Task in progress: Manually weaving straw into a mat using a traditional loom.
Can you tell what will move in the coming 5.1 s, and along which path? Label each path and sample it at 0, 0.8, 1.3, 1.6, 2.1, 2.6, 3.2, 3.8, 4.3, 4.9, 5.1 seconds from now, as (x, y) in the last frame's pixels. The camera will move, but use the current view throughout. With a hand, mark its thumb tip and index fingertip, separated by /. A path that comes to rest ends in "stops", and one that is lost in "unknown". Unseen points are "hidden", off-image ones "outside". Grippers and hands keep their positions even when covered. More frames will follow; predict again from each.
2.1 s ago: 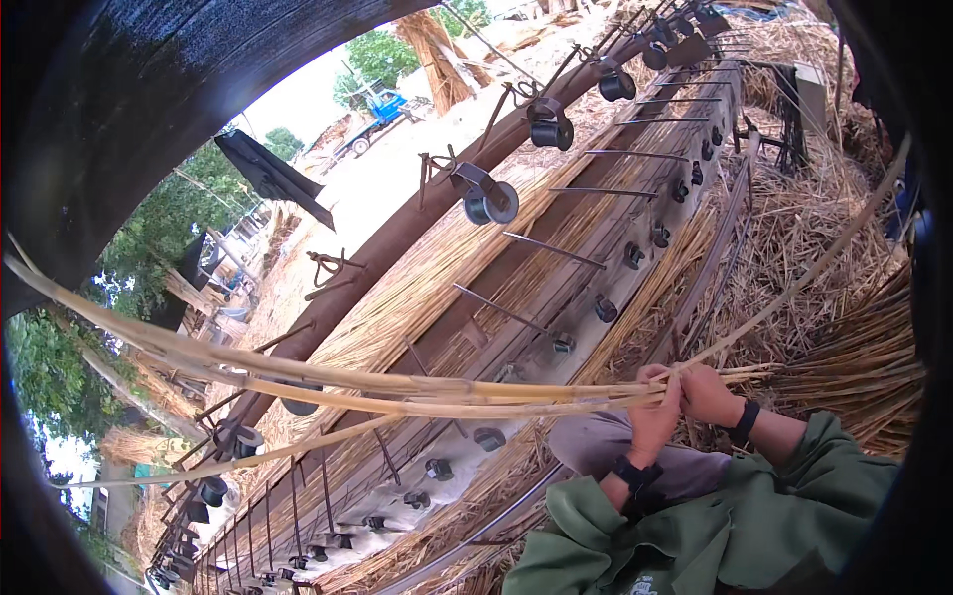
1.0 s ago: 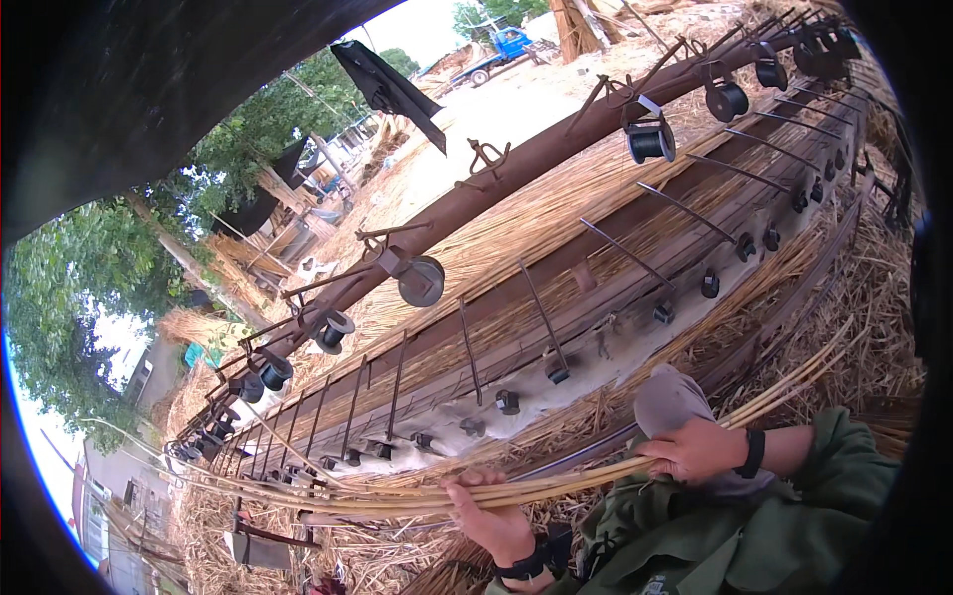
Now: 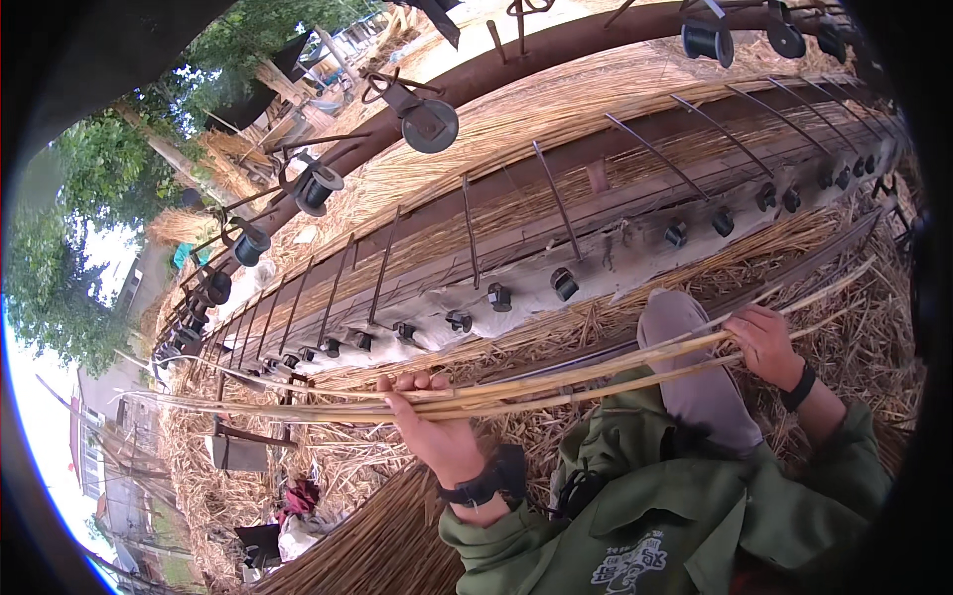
bunch of long reeds: (514, 396) (689, 343) (672, 352) (563, 389) (509, 458) (524, 448) (528, 450) (531, 471) (535, 466) (709, 397) (713, 372)
single long reed: hidden (732, 189) (741, 190) (606, 240) (500, 184) (498, 207) (491, 198) (528, 160) hidden hidden hidden
left hand: (389, 401)/(386, 386) (422, 347)/(417, 318) (429, 340)/(384, 322) (420, 386)/(427, 364) (399, 468)/(412, 460) (413, 450)/(426, 444) (416, 451)/(429, 445) (410, 475)/(426, 463) (421, 468)/(428, 452) (467, 398)/(452, 374) (478, 370)/(469, 345)
right hand: (732, 340)/(729, 325) (741, 196)/(738, 185) (692, 235)/(696, 220) (630, 241)/(632, 233) (572, 156)/(571, 150) (591, 178)/(591, 172) (591, 149)/(587, 139) (611, 462)/(603, 445) (619, 453)/(613, 441) (605, 429)/(605, 418) (616, 403)/(618, 389)

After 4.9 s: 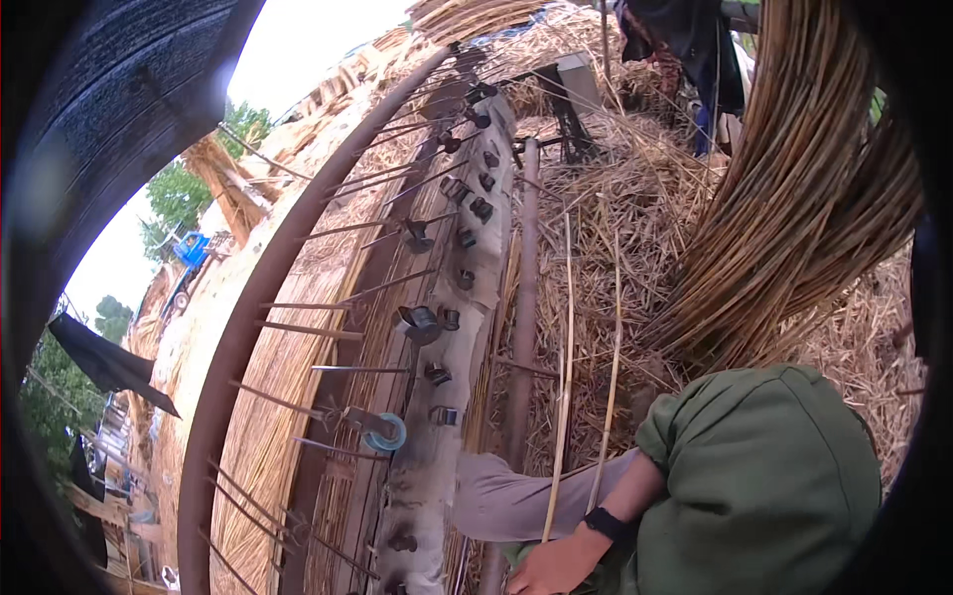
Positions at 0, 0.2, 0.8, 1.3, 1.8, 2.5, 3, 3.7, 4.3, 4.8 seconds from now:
bunch of long reeds: (570, 498) (552, 487) (458, 506) (441, 528) outside outside outside (555, 523) (555, 510) (564, 494)
single long reed: hidden hidden (408, 431) (392, 465) (320, 532) (287, 532) (293, 524) hidden hidden hidden
right hand: (547, 594)/(537, 591) (526, 582)/(515, 576) (421, 421)/(418, 418) (407, 482)/(394, 466) (337, 438)/(333, 434) (312, 421)/(304, 416) (320, 422)/(304, 420) outside/(545, 593) outside/(540, 592) (543, 583)/(541, 578)

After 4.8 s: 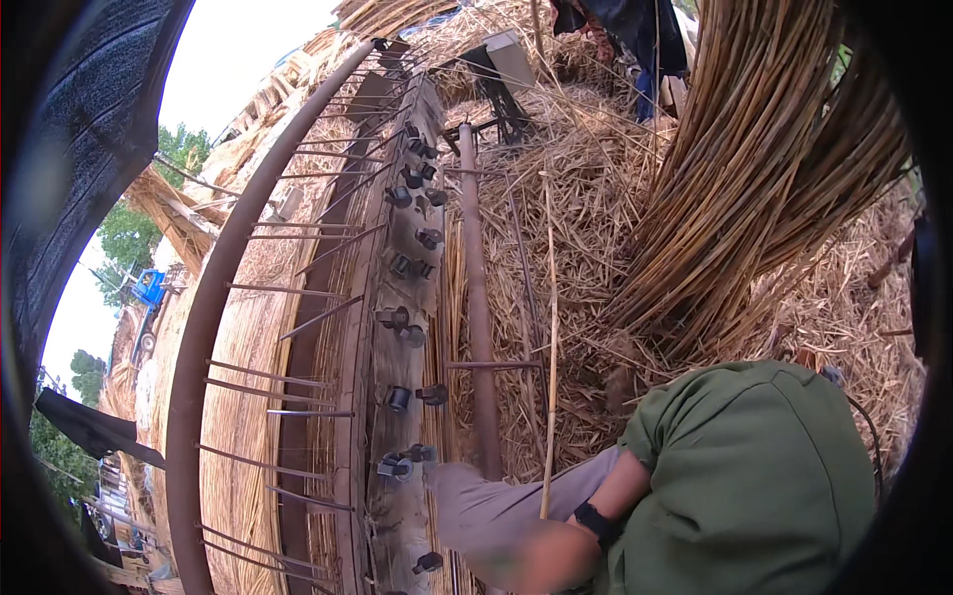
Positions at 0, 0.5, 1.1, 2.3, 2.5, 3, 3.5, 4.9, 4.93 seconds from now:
bunch of long reeds: (545, 506) (513, 486) (363, 495) outside outside hidden hidden hidden hidden
right hand: (543, 592)/(541, 587) (522, 573)/(507, 567) (381, 482)/(363, 468) (509, 527)/(489, 539) (466, 528)/(461, 524) (425, 515)/(436, 502) (428, 522)/(443, 513) (425, 510)/(441, 502) (425, 508)/(441, 501)

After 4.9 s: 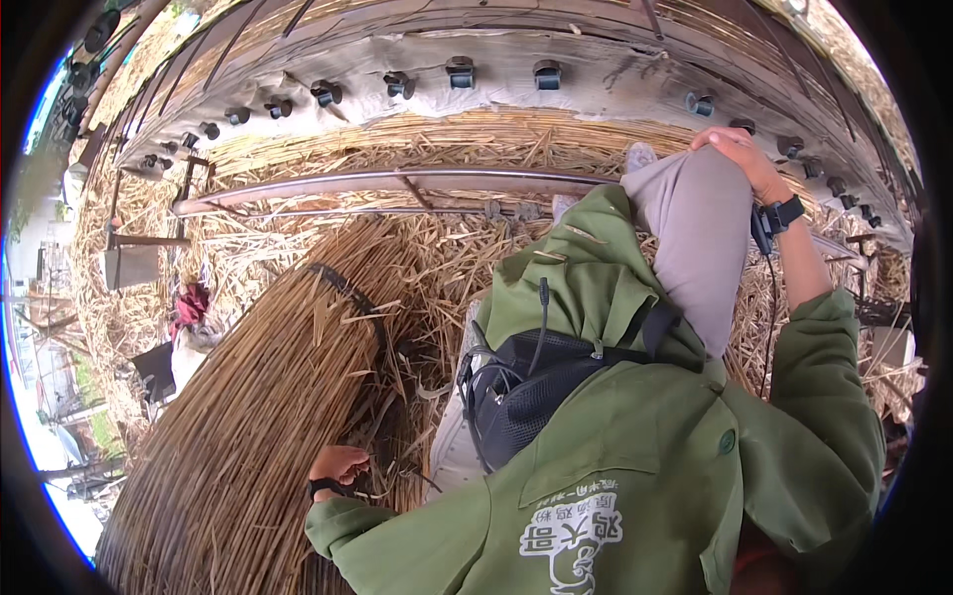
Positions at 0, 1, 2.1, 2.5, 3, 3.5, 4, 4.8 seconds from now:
black binder clip: hidden (449, 435) hidden hidden hidden (485, 389) (479, 370) (483, 324)
left hand: (364, 449)/(368, 458) (435, 450)/(436, 427) (459, 441)/(463, 432) (430, 418)/(435, 416) (477, 381)/(478, 364) (469, 383)/(471, 382) (454, 400)/(453, 392) (458, 402)/(448, 386)
right hand: (710, 137)/(701, 153) (712, 127)/(707, 141) (709, 133)/(698, 149) (708, 133)/(698, 147) (494, 432)/(512, 383) (505, 407)/(518, 377) (490, 355)/(506, 369) (492, 307)/(496, 339)

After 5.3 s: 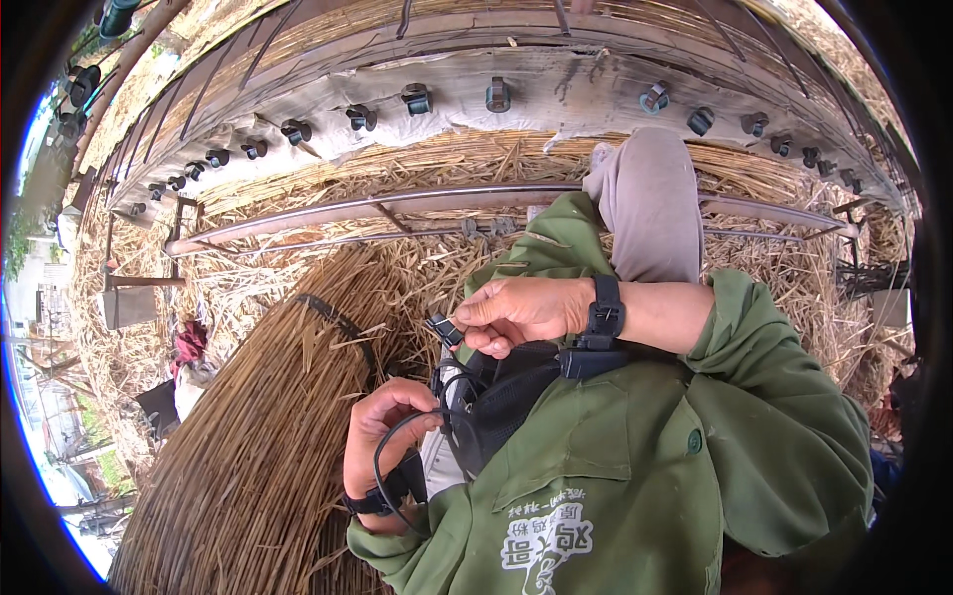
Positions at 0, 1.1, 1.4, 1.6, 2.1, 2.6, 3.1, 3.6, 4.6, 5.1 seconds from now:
black binder clip: (445, 330) (463, 355) (476, 370) (489, 403) hidden hidden hidden hidden hidden (541, 355)
left hand: (437, 421)/(428, 408) (397, 424)/(395, 414) (528, 515)/(521, 484) (484, 457)/(486, 445) (484, 385)/(471, 379) (508, 357)/(496, 355) (522, 382)/(520, 374) (530, 388)/(534, 377) (523, 381)/(543, 392) (559, 375)/(536, 349)
right hand: (452, 314)/(457, 344) (472, 343)/(485, 348) (486, 357)/(493, 343) (526, 392)/(521, 362) (572, 422)/(568, 405) (594, 412)/(575, 370) (597, 384)/(599, 372) (608, 406)/(596, 400) (615, 413)/(615, 404) (570, 368)/(577, 350)

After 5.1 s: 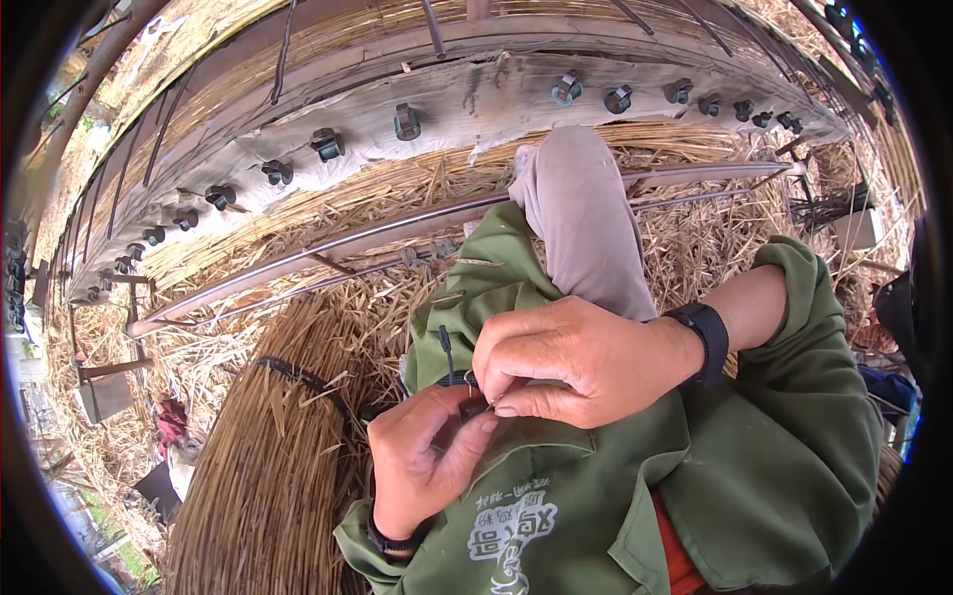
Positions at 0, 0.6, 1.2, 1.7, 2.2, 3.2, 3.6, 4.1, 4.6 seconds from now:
black binder clip: (475, 405) (523, 417) (529, 450) (527, 399) (550, 397) (538, 402) (523, 449) stops
left hand: (502, 416)/(474, 394) (496, 469)/(481, 455) (480, 450)/(467, 460) (481, 413)/(462, 433) (494, 395)/(472, 420) (512, 416)/(486, 432) (450, 463)/(421, 420) (282, 439)/(291, 442) (256, 558)/(265, 563)
right hand: (506, 413)/(509, 395) (547, 434)/(540, 389) (560, 449)/(573, 449) (531, 428)/(553, 380) (542, 442)/(574, 391) (546, 438)/(562, 394) (579, 330)/(579, 278) (524, 202)/(523, 185) (578, 113)/(577, 127)

